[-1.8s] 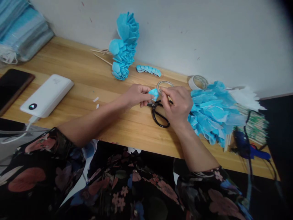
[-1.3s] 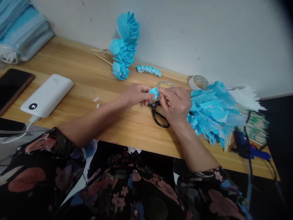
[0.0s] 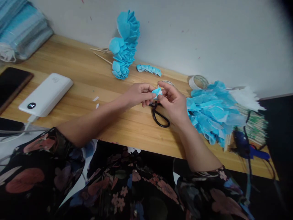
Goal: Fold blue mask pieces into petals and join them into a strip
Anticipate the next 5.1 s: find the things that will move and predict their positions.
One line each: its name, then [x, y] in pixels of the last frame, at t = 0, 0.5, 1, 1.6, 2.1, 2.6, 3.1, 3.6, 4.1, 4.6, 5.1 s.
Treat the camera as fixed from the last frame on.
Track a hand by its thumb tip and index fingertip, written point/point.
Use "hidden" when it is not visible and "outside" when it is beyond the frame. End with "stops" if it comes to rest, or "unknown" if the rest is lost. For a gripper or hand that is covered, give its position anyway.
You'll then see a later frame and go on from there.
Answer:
folded blue mask petal: [157, 92] [156, 96] [158, 91] [159, 90] [159, 89] [157, 87] [157, 88] [157, 88] [157, 89] [157, 85] [158, 90]
left hand: [159, 97]/[156, 96] [159, 97]/[154, 97] [153, 92]/[151, 95] [159, 93]/[152, 95] [158, 92]/[152, 96] [156, 91]/[151, 93] [154, 94]/[152, 96] [155, 94]/[151, 96] [154, 94]/[151, 95] [154, 91]/[150, 92] [159, 92]/[153, 96]
right hand: [156, 96]/[155, 83] [157, 91]/[158, 94] [159, 90]/[157, 84] [157, 94]/[157, 79] [159, 91]/[160, 77] [160, 93]/[157, 96] [157, 95]/[155, 98] [157, 94]/[155, 98] [158, 94]/[154, 98] [162, 92]/[157, 93] [158, 94]/[157, 83]

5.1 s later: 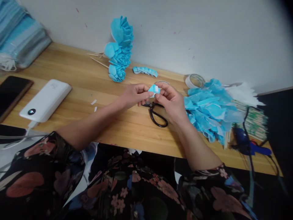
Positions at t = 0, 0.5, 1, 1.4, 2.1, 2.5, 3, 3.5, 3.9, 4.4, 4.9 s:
left hand: [155, 93]/[149, 97] [151, 95]/[146, 96] [152, 93]/[148, 94] [152, 95]/[148, 96] [147, 96]/[148, 97] [149, 96]/[148, 97] [147, 96]/[147, 97] [149, 93]/[148, 95] [149, 95]/[148, 96] [141, 84]/[139, 85] [94, 93]/[95, 96]
right hand: [154, 95]/[153, 84] [154, 94]/[151, 96] [154, 92]/[155, 97] [155, 95]/[154, 99] [154, 96]/[153, 100] [154, 96]/[153, 100] [153, 96]/[153, 100] [153, 94]/[153, 99] [153, 95]/[155, 100] [157, 91]/[160, 97] [151, 93]/[155, 99]

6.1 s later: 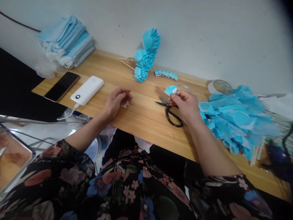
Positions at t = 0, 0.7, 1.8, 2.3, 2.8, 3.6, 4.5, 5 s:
folded blue mask petal: [171, 90] [170, 92] [164, 96] [165, 91] [168, 99] [167, 95] [170, 94] [170, 94]
left hand: [126, 94]/[128, 92] [132, 104]/[135, 97] [170, 90]/[165, 96] [165, 87]/[162, 90] [170, 97]/[166, 98] [169, 92]/[164, 94] [167, 95]/[167, 97] [168, 95]/[166, 97]
right hand: [169, 94]/[171, 99] [167, 94]/[170, 99] [165, 99]/[166, 103] [174, 91]/[173, 93] [171, 97]/[171, 99] [172, 95]/[166, 91] [171, 96]/[170, 100] [172, 97]/[170, 101]

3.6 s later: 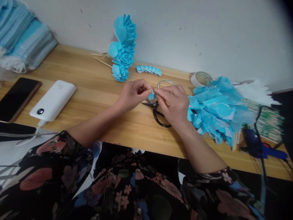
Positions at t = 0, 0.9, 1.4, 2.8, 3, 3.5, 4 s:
folded blue mask petal: [152, 95] [155, 94] [155, 94] [127, 64] [128, 68] [135, 79] [141, 92]
white tape backing scrap: hidden hidden hidden [133, 103] [114, 115] [112, 120] [112, 120]
left hand: [153, 92]/[149, 94] [152, 95]/[151, 98] [153, 95]/[151, 98] [124, 59]/[121, 64] [131, 59]/[122, 65] [133, 73]/[131, 77] [141, 88]/[141, 90]
right hand: [156, 95]/[150, 91] [156, 95]/[155, 100] [157, 96]/[156, 101] [137, 105]/[135, 108] [118, 111]/[116, 115] [149, 82]/[148, 81] [144, 91]/[145, 92]

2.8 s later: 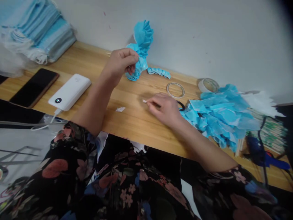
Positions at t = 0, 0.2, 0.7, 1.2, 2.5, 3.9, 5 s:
folded blue mask petal: [142, 65] [143, 68] [149, 79] [152, 92] [175, 75] [172, 77] [172, 77]
white tape backing scrap: [144, 101] [124, 111] [122, 115] stops
left hand: [140, 60]/[137, 64] [147, 60]/[137, 66] [147, 73]/[145, 77] [153, 88]/[152, 90] [162, 78]/[161, 80] [161, 80]/[161, 81] [160, 81]/[160, 83]
right hand: [148, 103]/[145, 107] [128, 108]/[126, 111] [162, 82]/[160, 82] [156, 91]/[156, 92] [177, 76]/[185, 74] [169, 78]/[175, 75] [175, 77]/[178, 75]

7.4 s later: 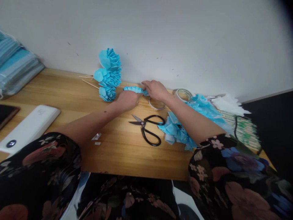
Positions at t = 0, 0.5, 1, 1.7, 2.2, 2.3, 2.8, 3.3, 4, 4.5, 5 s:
left hand: [137, 98]/[139, 97] [130, 100]/[133, 96] [127, 104]/[126, 106] [136, 98]/[140, 98] [142, 97]/[143, 98] [142, 97]/[142, 98] [142, 98]/[142, 100] [144, 96]/[146, 97] [143, 97]/[144, 98] [143, 97]/[145, 98] [128, 87]/[128, 91]
right hand: [147, 87]/[141, 84] [147, 86]/[141, 81] [162, 91]/[155, 92] [159, 89]/[152, 87] [160, 90]/[153, 89] [160, 89]/[153, 89] [157, 90]/[150, 91] [160, 90]/[152, 90] [156, 92]/[149, 94] [163, 88]/[155, 88] [157, 98]/[152, 94]

